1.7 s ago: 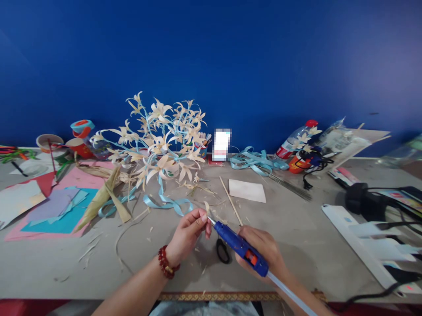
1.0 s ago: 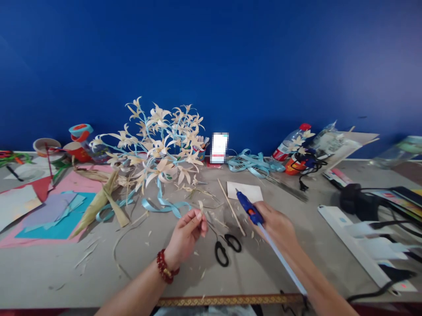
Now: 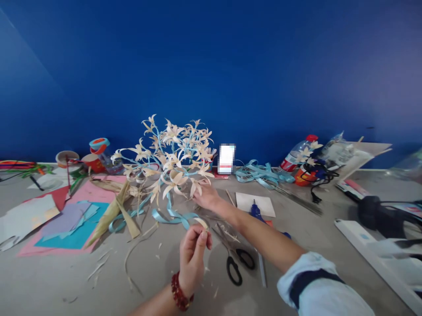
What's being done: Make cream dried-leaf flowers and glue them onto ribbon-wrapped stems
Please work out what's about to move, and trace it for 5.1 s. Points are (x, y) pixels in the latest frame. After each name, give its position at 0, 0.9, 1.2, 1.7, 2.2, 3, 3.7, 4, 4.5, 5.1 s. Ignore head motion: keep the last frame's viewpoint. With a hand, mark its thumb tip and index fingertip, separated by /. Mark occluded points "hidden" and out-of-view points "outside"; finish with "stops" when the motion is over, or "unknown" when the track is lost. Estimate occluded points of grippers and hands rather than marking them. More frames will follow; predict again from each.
small cream dried-leaf flower on a stem: (203, 225) (206, 219) (211, 222) (214, 224) (215, 224) (215, 225) (215, 225) (215, 224) (217, 231) (218, 232)
cream dried-leaf petal: hidden (215, 219) (216, 221) (218, 223) (219, 225) (219, 226) (219, 224) (221, 224) (225, 239) (225, 238)
left hand: (203, 231)/(207, 237) (208, 224)/(208, 229) (213, 227)/(214, 232) (215, 228)/(217, 236) (215, 229)/(217, 237) (216, 229)/(218, 237) (216, 229)/(218, 238) (215, 229)/(217, 239) (216, 237)/(219, 244) (216, 235)/(218, 243)
right hand: (194, 196)/(191, 194) (224, 218)/(219, 220) (222, 221)/(217, 221) (223, 222)/(217, 223) (222, 223)/(218, 226) (221, 223)/(217, 225) (222, 224)/(217, 220) (223, 226)/(223, 223) (222, 236)/(221, 231) (221, 237)/(222, 233)

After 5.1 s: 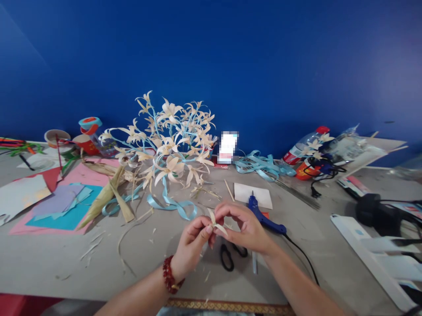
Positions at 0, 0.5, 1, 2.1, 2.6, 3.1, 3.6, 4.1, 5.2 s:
blue hot glue gun: (260, 215) (260, 215) (260, 215) (260, 215) (257, 215) (290, 205) (245, 248) (240, 244) (239, 246)
small cream dried-leaf flower on a stem: (214, 222) (212, 218) (212, 216) (213, 217) (209, 211) stops
cream dried-leaf petal: (221, 229) (218, 223) (217, 222) (222, 219) (218, 210) (215, 208) stops
left hand: (211, 225)/(213, 233) (210, 222)/(212, 229) (211, 221)/(212, 229) (212, 223)/(211, 227) (209, 216)/(209, 221) stops
right hand: (217, 228)/(218, 224) (219, 221)/(218, 222) (217, 225)/(217, 219) (226, 212)/(223, 205) (276, 233)/(261, 213) (281, 212)/(274, 214) (239, 253)/(238, 249) (235, 249)/(236, 246) (235, 249)/(237, 247)

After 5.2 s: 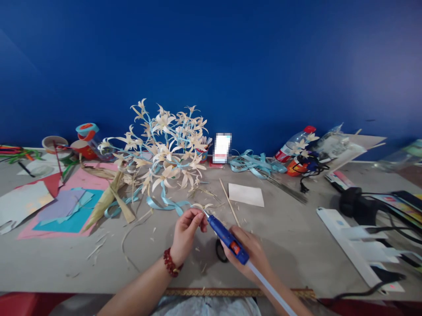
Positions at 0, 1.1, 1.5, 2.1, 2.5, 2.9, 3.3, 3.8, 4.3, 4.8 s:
blue hot glue gun: (229, 241) (229, 237) (245, 217) (253, 213) stops
cream dried-leaf petal: hidden hidden hidden hidden hidden (192, 188) (200, 187) (205, 206) stops
right hand: (227, 243)/(229, 241) (228, 241)/(230, 241) (248, 224)/(246, 220) (245, 198)/(243, 199) (193, 189)/(194, 189) (192, 189)/(191, 189) (202, 185)/(202, 186) (210, 207)/(207, 202) (207, 207)/(202, 203) (206, 206)/(201, 204)

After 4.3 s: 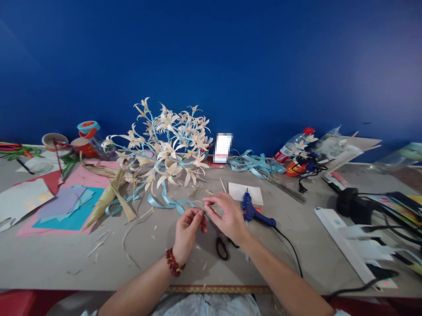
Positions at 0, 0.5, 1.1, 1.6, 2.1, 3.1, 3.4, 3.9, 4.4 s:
small cream dried-leaf flower on a stem: (201, 206) (201, 207) (201, 206) (202, 207) (204, 208) (204, 208) (204, 208) (209, 215) (213, 223)
cream dried-leaf petal: (204, 205) (204, 205) (204, 205) (207, 206) (209, 206) (210, 205) (210, 205) (216, 217) (220, 226)
left hand: (202, 211)/(203, 215) (203, 211)/(203, 216) (203, 211)/(204, 216) (203, 211)/(204, 216) (204, 212)/(205, 217) (204, 212)/(205, 217) (204, 212)/(205, 218) (206, 218)/(208, 224) (211, 225)/(212, 228)
right hand: (208, 205)/(203, 201) (208, 205)/(203, 202) (208, 206)/(201, 204) (211, 207)/(206, 198) (211, 207)/(206, 199) (211, 207)/(206, 199) (211, 208)/(206, 199) (229, 210)/(225, 210) (218, 227)/(214, 222)

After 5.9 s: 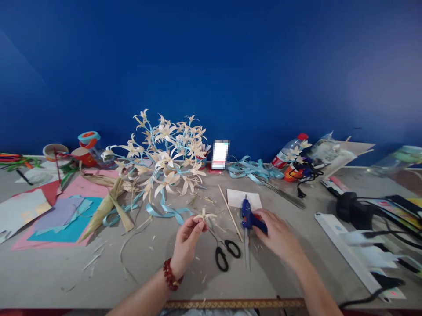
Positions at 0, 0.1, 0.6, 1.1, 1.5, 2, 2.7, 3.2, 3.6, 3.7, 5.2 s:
blue hot glue gun: (249, 218) (250, 218) (259, 207) (243, 247) (233, 246) (233, 247) (234, 247) (233, 249) (231, 248) (231, 248) (249, 220)
left hand: (202, 223)/(203, 225) (202, 223)/(203, 225) (203, 222)/(204, 225) (202, 222)/(203, 226) (202, 222)/(204, 227) (203, 222)/(204, 228) (203, 223)/(204, 227) (203, 222)/(204, 228) (202, 222)/(204, 228) (203, 222)/(204, 228) (201, 231)/(203, 237)
right hand: (258, 224)/(253, 216) (261, 228)/(253, 215) (258, 213)/(255, 213) (240, 251)/(238, 243) (231, 252)/(231, 243) (231, 251)/(232, 245) (232, 252)/(233, 247) (231, 253)/(232, 248) (229, 253)/(232, 250) (229, 252)/(232, 249) (194, 194)/(193, 195)

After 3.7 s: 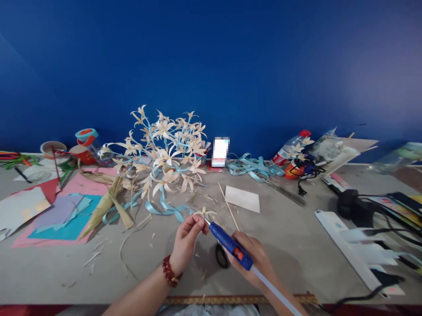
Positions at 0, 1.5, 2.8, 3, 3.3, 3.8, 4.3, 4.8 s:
blue hot glue gun: (231, 247) (249, 219) stops
cream dried-leaf petal: hidden (192, 193) (209, 210) (210, 210) (210, 209) (212, 219) stops
left hand: (203, 221)/(204, 226) (201, 229)/(203, 235) (202, 219)/(203, 221) (204, 220)/(204, 221) (204, 220)/(205, 221) (204, 222)/(205, 224) (204, 221)/(204, 223) (207, 223)/(207, 228)
right hand: (229, 250)/(232, 247) (194, 192)/(192, 193) (212, 217)/(213, 212) (212, 216)/(213, 212) (210, 218)/(210, 213) (213, 220)/(211, 215) (217, 223)/(214, 222) (217, 219)/(213, 218)

